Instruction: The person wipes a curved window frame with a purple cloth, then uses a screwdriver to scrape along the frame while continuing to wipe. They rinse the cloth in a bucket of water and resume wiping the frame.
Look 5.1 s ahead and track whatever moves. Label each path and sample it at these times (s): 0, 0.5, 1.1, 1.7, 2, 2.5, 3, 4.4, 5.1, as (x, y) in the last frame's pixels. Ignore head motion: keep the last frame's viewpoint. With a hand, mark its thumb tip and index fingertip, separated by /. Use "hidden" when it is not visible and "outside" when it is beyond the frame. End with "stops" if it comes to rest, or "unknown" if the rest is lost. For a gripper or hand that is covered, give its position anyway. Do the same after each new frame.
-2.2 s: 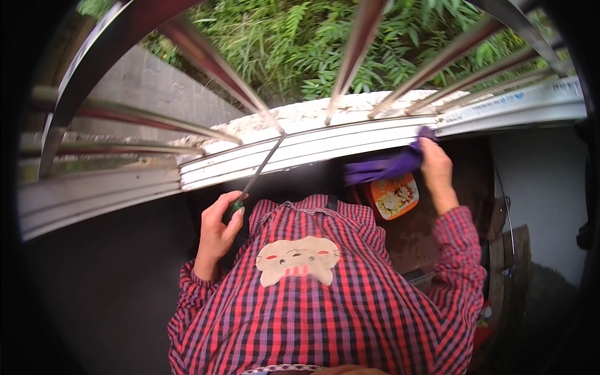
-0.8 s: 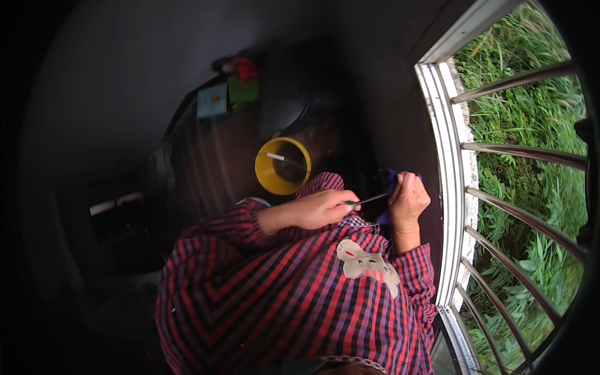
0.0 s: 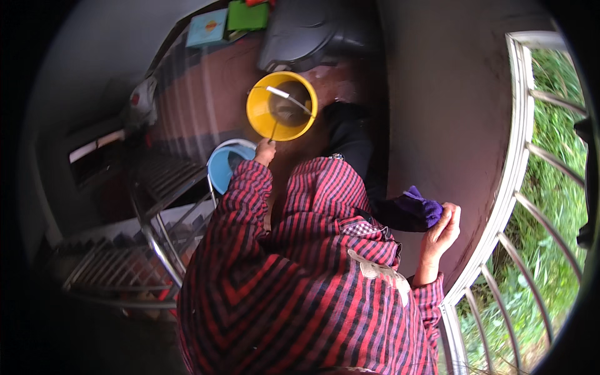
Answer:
purple cloth: (414, 211) (430, 188) (396, 180) (335, 206) (271, 221) (263, 170) (269, 186) (263, 192) (268, 176)
left hand: (272, 141)/(272, 147) (354, 133)/(362, 119) (385, 166)/(396, 165) (329, 222)/(330, 210) (267, 232)/(271, 226) (268, 188)/(256, 177) (257, 184)/(267, 183) (256, 188)/(267, 184) (278, 188)/(266, 181)
right hand: (448, 207)/(440, 208) (459, 204)/(455, 188) (432, 183)/(416, 171) (356, 219)/(354, 207) (288, 227)/(284, 215) (275, 174)/(271, 164) (267, 189)/(269, 191) (251, 202)/(259, 203) (282, 175)/(283, 170)

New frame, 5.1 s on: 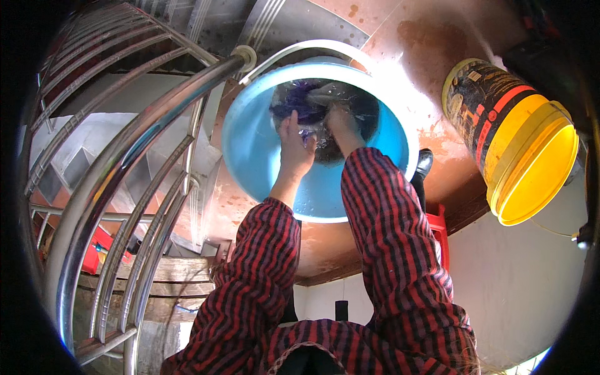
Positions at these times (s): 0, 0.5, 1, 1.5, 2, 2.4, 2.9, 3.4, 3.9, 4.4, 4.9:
purple cloth: (298, 101) (288, 163) (304, 99) (310, 126) (312, 189) (299, 177) (313, 173) (331, 247) (329, 252) (330, 226) (337, 182)
left hand: (312, 137)/(291, 112) (270, 142)/(292, 136) (292, 132)/(272, 116) (274, 136)/(313, 141) (299, 168)/(310, 150) (311, 175)/(303, 157) (324, 191)/(321, 174) (303, 263)/(349, 218) (318, 246)/(338, 232) (341, 198)/(323, 186) (346, 209)/(310, 162)
right hand: (324, 112)/(326, 102) (262, 194)/(275, 197) (335, 85)/(344, 87) (310, 156)/(317, 143) (350, 220)/(348, 191) (330, 191)/(338, 161) (305, 227)/(309, 223) (392, 148)/(329, 137) (291, 181)/(295, 199) (295, 145)/(298, 161) (338, 160)/(336, 151)

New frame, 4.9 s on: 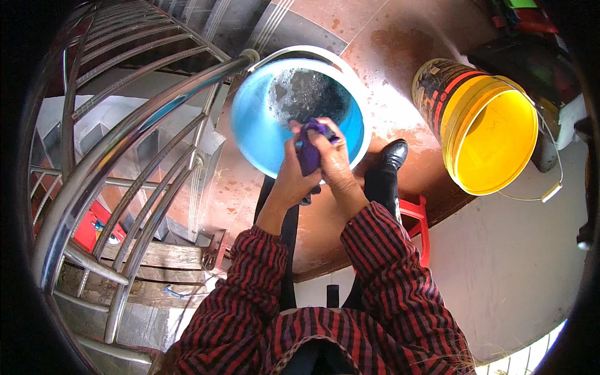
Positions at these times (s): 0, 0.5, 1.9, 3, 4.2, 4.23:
purple cloth: (311, 146) (302, 158) (275, 141) (436, 286) (493, 320) (497, 321)
light blue bucket: (301, 118) (301, 118) (301, 118) (283, 112) (520, 98) (520, 98)
left hand: (319, 169)/(293, 134) (262, 140)/(276, 137) (323, 195)/(321, 190) (255, 150)/(256, 141) (471, 151)/(463, 130) (509, 184)/(502, 155)
right hand: (311, 127)/(311, 122) (315, 140)/(317, 141) (269, 143)/(276, 151) (459, 265)/(451, 269) (513, 315)/(506, 311) (514, 316)/(507, 313)

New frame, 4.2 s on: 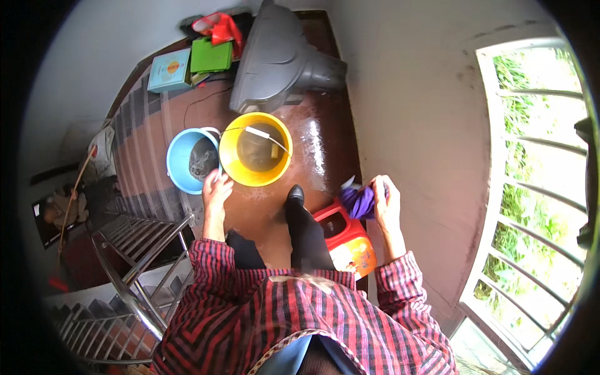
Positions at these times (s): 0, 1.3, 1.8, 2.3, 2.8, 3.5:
purple cloth: (360, 200) (464, 226) (466, 243) (499, 183) (506, 187) (464, 228)
dark grey cloth: hidden (453, 200) (468, 206) (492, 181) (456, 249) (427, 274)
left hand: (219, 176)/(218, 171) (463, 182)/(462, 194) (478, 182)/(473, 197) (507, 156)/(498, 171) (519, 164)/(509, 185) (458, 259)/(466, 261)
right hand: (375, 176)/(370, 184) (481, 250)/(472, 240) (464, 280)/(465, 276) (509, 223)/(492, 238) (459, 264)/(460, 262) (428, 286)/(429, 284)

